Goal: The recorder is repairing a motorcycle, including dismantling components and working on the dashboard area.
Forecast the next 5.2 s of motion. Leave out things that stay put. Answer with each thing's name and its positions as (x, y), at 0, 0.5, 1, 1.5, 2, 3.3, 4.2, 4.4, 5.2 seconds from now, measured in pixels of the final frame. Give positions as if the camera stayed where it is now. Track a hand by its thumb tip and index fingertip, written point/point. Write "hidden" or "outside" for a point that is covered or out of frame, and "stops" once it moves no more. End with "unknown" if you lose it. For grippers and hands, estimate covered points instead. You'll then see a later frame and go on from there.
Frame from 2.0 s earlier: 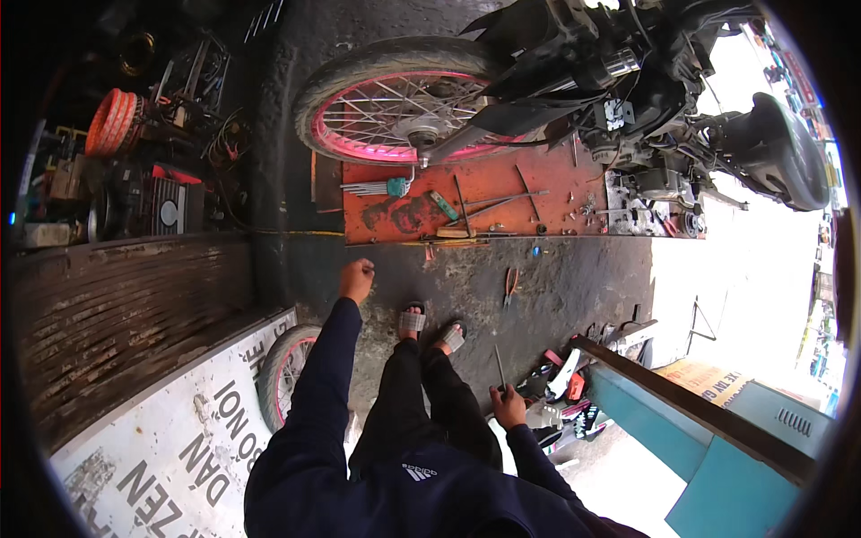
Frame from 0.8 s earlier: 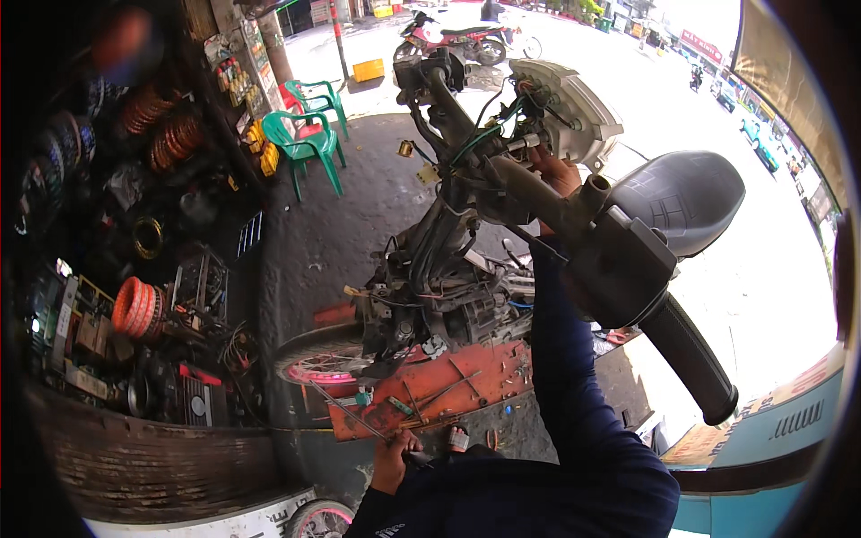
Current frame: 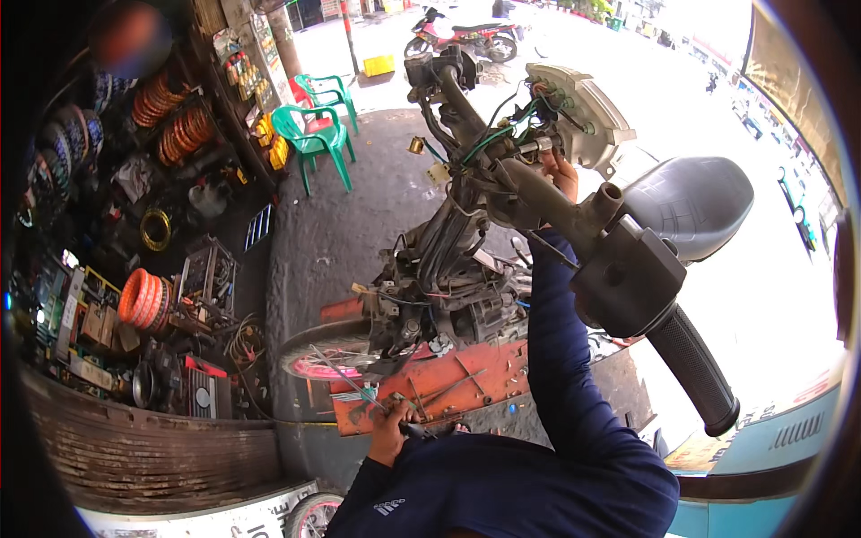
long screwdriver with black handle: (375, 402) (362, 397) (361, 393) (363, 399) (365, 400) (357, 407) (369, 438) (346, 420) hidden
white speedometer cluster: (579, 116) (585, 115) (580, 113) (583, 115) (581, 114) (598, 111) stops
left hand: (404, 401)/(399, 412) (393, 399)/(389, 410) (392, 394)/(389, 408) (395, 400)/(391, 409) (395, 400)/(391, 410) (383, 405)/(381, 417) (347, 447)/(346, 442) (353, 425)/(355, 423) (414, 429)/(410, 427)
right hand: (557, 155)/(540, 153) (553, 151)/(533, 146) (548, 150)/(524, 141) (545, 150)/(515, 135) (544, 146)/(530, 146) (566, 190)/(551, 179) (381, 436)/(386, 435) (400, 452)/(404, 454) (509, 391)/(500, 400)

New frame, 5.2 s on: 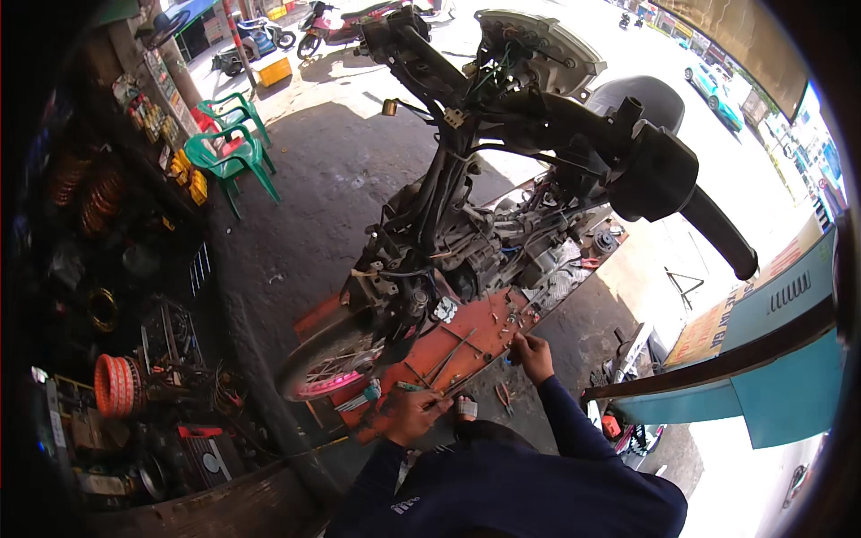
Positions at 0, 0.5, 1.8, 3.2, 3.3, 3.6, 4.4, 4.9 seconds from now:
left hand: (448, 404)/(441, 405) (461, 371)/(455, 368) (302, 508)/(302, 508) (219, 290)/(220, 290) (223, 291)/(224, 292) (247, 352)/(241, 346) (348, 431)/(350, 426) (532, 394)/(525, 389)
right hand: (518, 336)/(512, 348) (594, 216)/(571, 196) (473, 470)/(476, 480) (247, 412)/(251, 418) (245, 419)/(249, 424) (243, 463)/(242, 464) outside (497, 534)/(497, 536)

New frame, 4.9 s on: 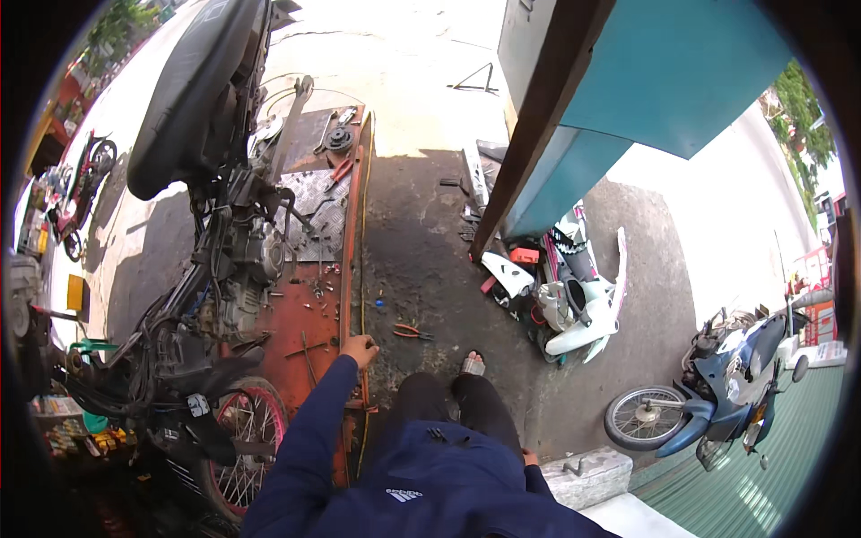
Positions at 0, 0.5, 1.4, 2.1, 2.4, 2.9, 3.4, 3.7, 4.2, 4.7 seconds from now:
red-handled pliers: (339, 172) (339, 172) (462, 298) (447, 451) (370, 496) (200, 462) (63, 294) (55, 296) (33, 299) (30, 301)
left hand: (378, 345)/(374, 343) (356, 204)/(348, 199) (455, 303)/(451, 314) (453, 452)/(441, 452) (362, 492)/(344, 478) (186, 520)/(165, 496) unknown
right hand: (516, 449)/(521, 447) (538, 358)/(540, 364) (500, 303)/(493, 278) (465, 432)/(456, 432) (395, 477)/(389, 470) (231, 455)/(222, 441) (97, 284)/(97, 274) (79, 305)/(84, 291) (56, 297)/(63, 280) (53, 297)/(58, 280)

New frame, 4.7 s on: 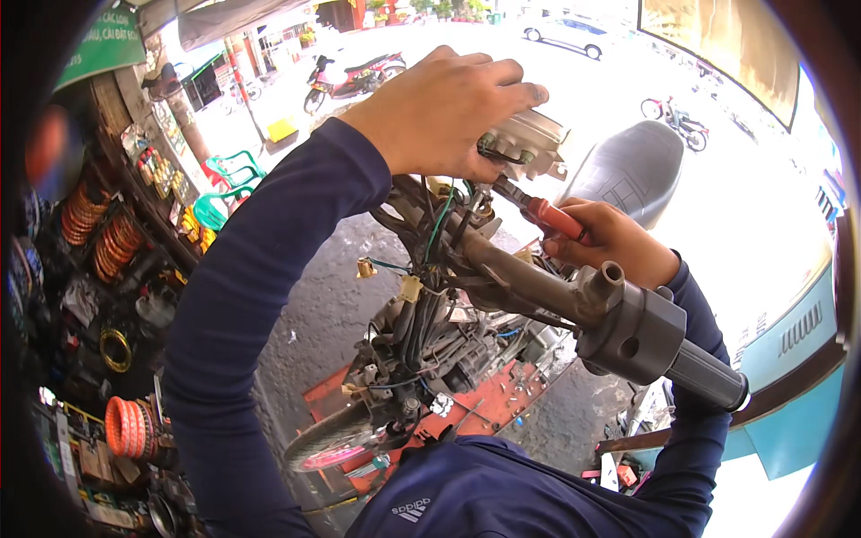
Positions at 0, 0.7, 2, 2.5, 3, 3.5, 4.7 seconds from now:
red-handled pliers: (538, 210) (534, 220) (540, 229) (496, 360) (470, 418) stops
white speedometer cluster: (519, 139) (542, 154) (530, 142) (529, 149) (527, 157) (475, 140) (462, 138)
black speedometer cable with metal nut: (472, 204) (472, 204) (472, 204) (472, 204) (472, 204) (472, 204) (455, 199)
left hand: (499, 156)/(540, 95) (518, 168)/(560, 116) (510, 156)/(561, 107) unknown
right hand: (551, 249)/(555, 240) (548, 259)/(549, 248) (592, 282)/(573, 259) (502, 415)/(508, 418) (481, 400)/(487, 404) (542, 221)/(531, 183) (472, 178)/(469, 155)

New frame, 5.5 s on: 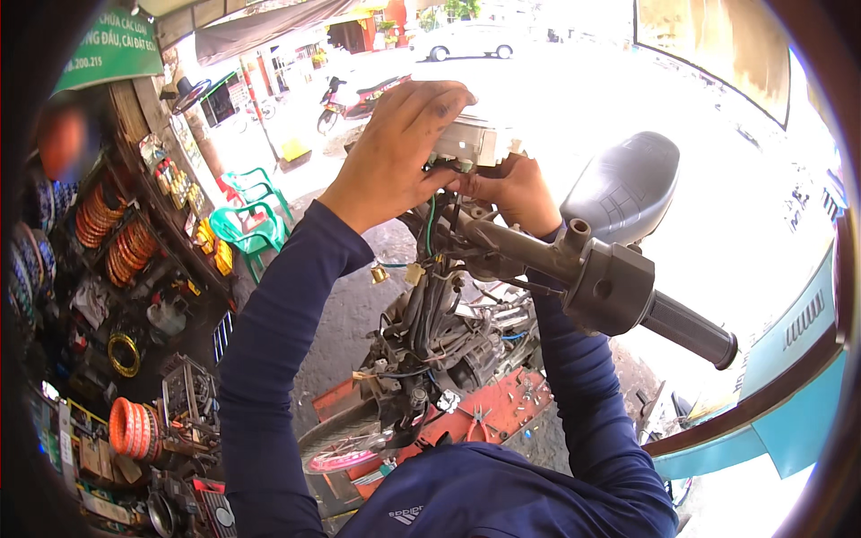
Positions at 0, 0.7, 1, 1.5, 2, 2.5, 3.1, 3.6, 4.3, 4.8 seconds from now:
white speedometer cluster: (464, 140) (465, 136) (465, 137) (461, 136) (452, 132) (443, 133) (444, 131) (432, 122) (408, 87) (386, 70)
black speedometer cable with metal nut: (457, 196) (459, 193) (458, 194) (453, 197) (451, 193) (454, 191) (454, 191) (453, 196) (464, 215) (464, 204)
left hand: (449, 164)/(470, 96) (448, 161)/(473, 91) (450, 163)/(473, 95) (447, 161)/(469, 91) (442, 162)/(458, 91) (440, 162)/(451, 96) (439, 160)/(450, 93) (437, 154)/(437, 81) (432, 120)/(389, 51) (417, 107)/(366, 47)
right hand: (462, 183)/(476, 144) (469, 177)/(481, 137) (464, 181)/(475, 140) (460, 181)/(479, 138) (456, 180)/(472, 132) (454, 181)/(473, 135) (460, 181)/(481, 130) (453, 181)/(475, 125) (471, 199)/(479, 183) (481, 143)/(481, 131)

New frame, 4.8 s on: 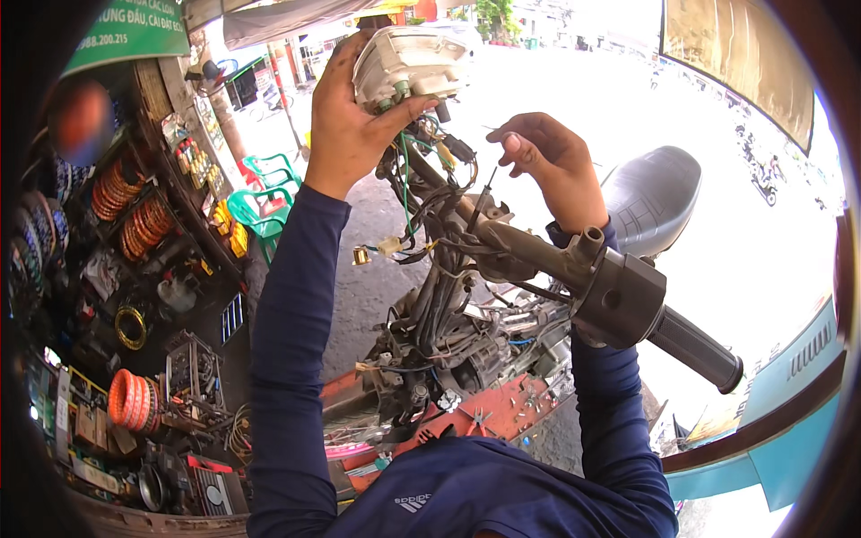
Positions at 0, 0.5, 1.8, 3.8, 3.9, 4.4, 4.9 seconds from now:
white speedometer cluster: (410, 65) (459, 66) (444, 66) (363, 107) (367, 106) (456, 81) (464, 101)
blue wire with brass bulb socket: (361, 254) (361, 254) (337, 258) hidden hidden (362, 255) (362, 255)
left hand: (439, 103)/(392, 40) (469, 99)/(445, 21) (383, 261)/(374, 214) (342, 151)/(367, 117) (345, 146)/(368, 113) (403, 98)/(406, 79) (420, 115)/(418, 95)
right hand: (501, 143)/(502, 131) (501, 75)/(474, 59) (483, 70)/(483, 60) (383, 110)/(404, 80) (391, 109)/(412, 80) (518, 93)/(481, 91) (538, 103)/(492, 100)

